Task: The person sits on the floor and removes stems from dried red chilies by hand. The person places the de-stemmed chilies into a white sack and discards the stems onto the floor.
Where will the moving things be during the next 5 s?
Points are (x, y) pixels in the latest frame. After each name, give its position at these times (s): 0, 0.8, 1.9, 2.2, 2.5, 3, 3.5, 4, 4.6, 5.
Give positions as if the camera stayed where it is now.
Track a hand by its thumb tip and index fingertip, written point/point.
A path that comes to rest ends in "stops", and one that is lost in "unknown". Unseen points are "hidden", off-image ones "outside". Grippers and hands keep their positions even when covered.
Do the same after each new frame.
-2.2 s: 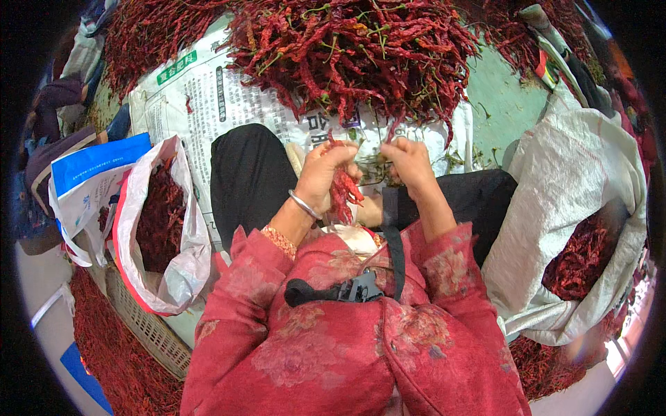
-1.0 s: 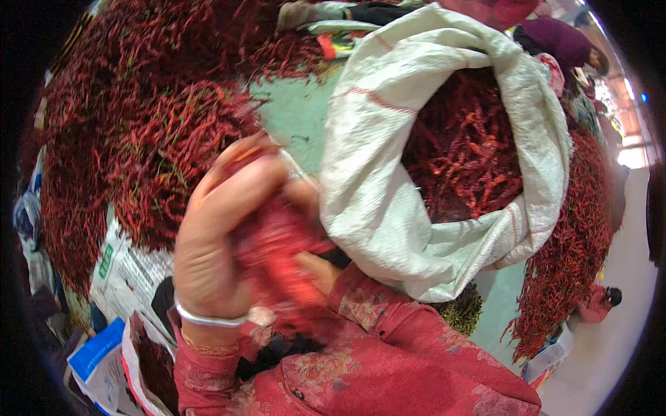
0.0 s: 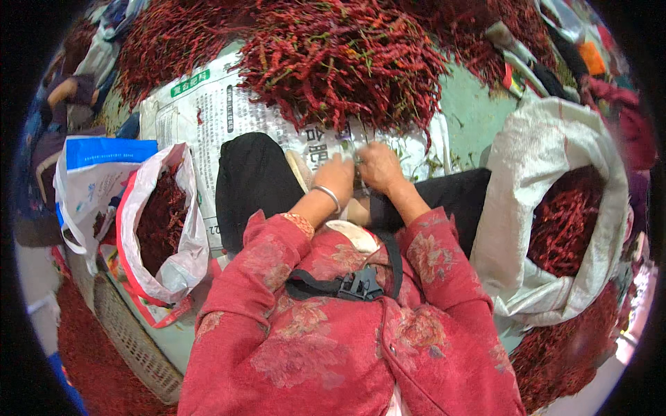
bunch of dried red chilies: hidden hidden (359, 68) (369, 90) (364, 94) (371, 83) (374, 135) (371, 137) (367, 140) (365, 141)
left hand: (347, 180)/(346, 167) (388, 58)/(387, 48) (358, 63)/(358, 50) (388, 89)/(389, 76) (387, 92)/(387, 79) (374, 81)/(376, 71) (372, 92)/(378, 96) (382, 102)/(383, 112) (369, 119)/(371, 125) (374, 108)/(374, 108)
right hand: (368, 164)/(365, 156) (420, 83)/(421, 82) (401, 86)/(386, 84) (401, 82)/(388, 82) (402, 81)/(391, 84) (406, 75)/(397, 77) (404, 77)/(399, 78) (401, 88)/(407, 92) (378, 105)/(380, 106) (412, 99)/(414, 107)

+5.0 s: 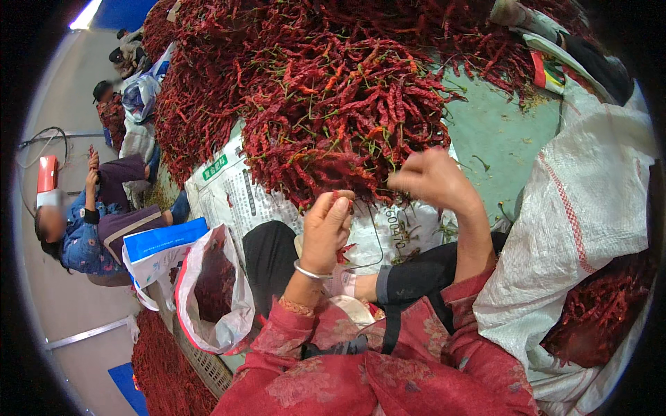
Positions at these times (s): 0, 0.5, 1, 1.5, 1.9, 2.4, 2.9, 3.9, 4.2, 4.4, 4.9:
bunch of dried red chilies: (342, 241) (336, 220) (344, 215) (356, 136) (345, 177) (331, 234) (317, 277) (358, 288) (324, 278) (330, 274) (353, 266)
left hand: (348, 201)/(355, 195) (352, 208)/(358, 192) (355, 186)/(354, 182) (364, 134)/(356, 133) (365, 170)/(365, 174) (331, 197)/(337, 210) (328, 248)/(324, 258) (364, 284)/(366, 276) (330, 246)/(332, 243) (331, 244)/(340, 242) (364, 268)/(370, 266)
right hand: (400, 169)/(410, 173) (382, 161)/(380, 162) (400, 147)/(411, 155) (400, 133)/(399, 129) (368, 159)/(374, 163) (406, 137)/(412, 134) (389, 174)/(391, 172) (404, 267)/(411, 273) (395, 239)/(395, 235) (393, 223)/(392, 220) (376, 260)/(382, 262)

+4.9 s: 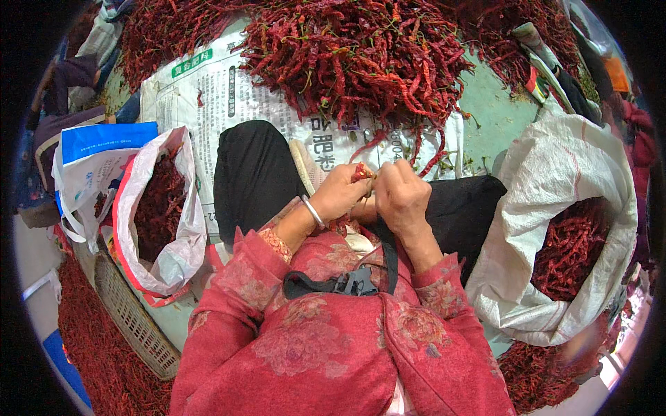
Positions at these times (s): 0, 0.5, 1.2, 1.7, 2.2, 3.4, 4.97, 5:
bunch of dried red chilies: (359, 179) (325, 187) (343, 189) (311, 178) (340, 190) (332, 187) (335, 191) (336, 192)
single dried red chili: (370, 144) (369, 169) hidden hidden hidden hidden hidden hidden
single dried red chili: (376, 185) (376, 185) (361, 178) (354, 174) hidden hidden hidden hidden
left hand: (374, 181)/(376, 181) (343, 151)/(339, 156) (365, 169)/(362, 175) (315, 138)/(322, 142) (357, 169)/(360, 165) (345, 157)/(347, 156) stops
right hand: (386, 174)/(391, 177) (375, 146)/(381, 152) (378, 161)/(382, 165) (362, 183)/(376, 187) (370, 174)/(373, 172) (412, 152)/(420, 155) (388, 158)/(390, 156) (387, 157)/(389, 156)

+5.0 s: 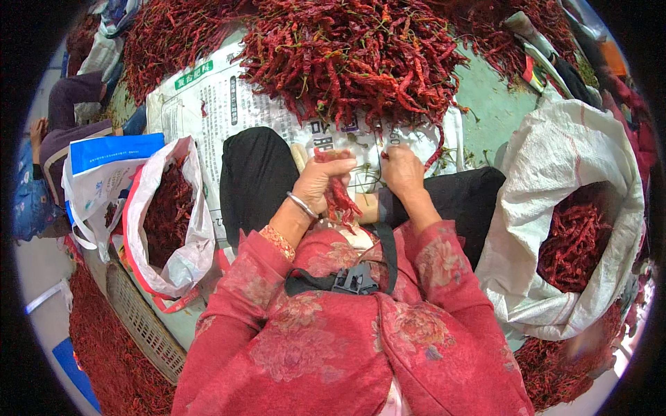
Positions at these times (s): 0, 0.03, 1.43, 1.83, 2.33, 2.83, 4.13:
bunch of dried red chilies: (338, 191) (339, 192) (358, 191) (354, 193) (347, 182) (344, 181) (342, 181)
left hand: (348, 158)/(351, 153) (349, 158)/(352, 155) (374, 165)/(373, 161) (371, 185)/(374, 181) (353, 157)/(355, 156) (350, 155)/(351, 156) (345, 149)/(349, 148)
right hand: (390, 157)/(392, 155) (389, 156)/(391, 155) (385, 172)/(384, 172) (383, 164)/(389, 168) (392, 102)/(411, 96) (422, 86)/(435, 76) (483, 139)/(487, 126)

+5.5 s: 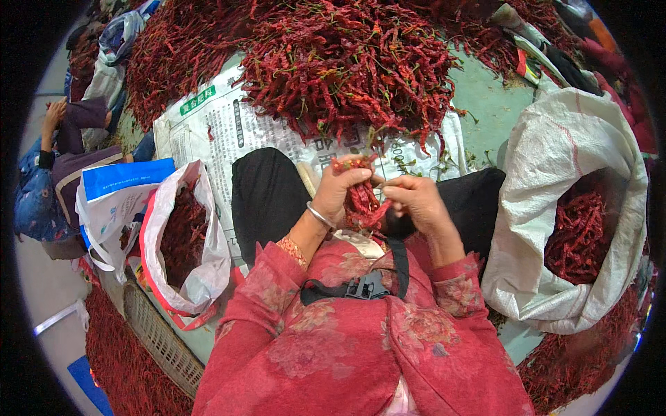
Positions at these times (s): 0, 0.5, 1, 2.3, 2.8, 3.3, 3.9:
bunch of dried red chilies: (361, 196) (358, 201) (363, 206) (349, 190) (323, 159) (336, 168) (283, 170)
left hand: (365, 173)/(371, 162) (381, 183)/(381, 175) (375, 189)/(374, 187) (363, 166)/(362, 160) (300, 136)/(306, 138) (321, 144)/(327, 147) (284, 143)/(289, 143)
right hand: (386, 189)/(384, 189) (389, 175)/(384, 172) (377, 173)/(387, 176) (387, 157)/(391, 163) (362, 179)/(363, 169) (357, 172)/(360, 165) (371, 189)/(371, 190)

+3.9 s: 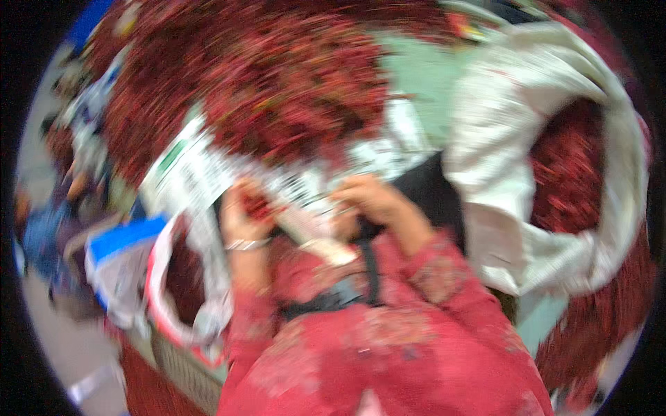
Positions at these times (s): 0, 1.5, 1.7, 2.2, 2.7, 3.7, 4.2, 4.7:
bunch of dried red chilies: (255, 204) (566, 178) (566, 178) (566, 178) (566, 178) (566, 178) (566, 178) (570, 174)
large white woven sack: (543, 161) (543, 161) (543, 161) (543, 161) (543, 161) (543, 161) (543, 161) (557, 164)
single dried red chili: hidden hidden (537, 224) (537, 224) (531, 209) (515, 230) hidden hidden
left hand: (239, 182)/(243, 181) (334, 182)/(337, 189) (327, 182)/(332, 191) (306, 170)/(310, 177) (536, 171)/(540, 142) (527, 214)/(529, 212) (564, 163)/(571, 150) (535, 199)/(577, 187)
right hand: (333, 200)/(333, 201) (341, 180)/(337, 181) (336, 182)/(336, 185) (339, 219)/(348, 213) (529, 229)/(534, 225) (542, 215)/(553, 203) (545, 289)/(547, 284) (610, 257)/(616, 250)

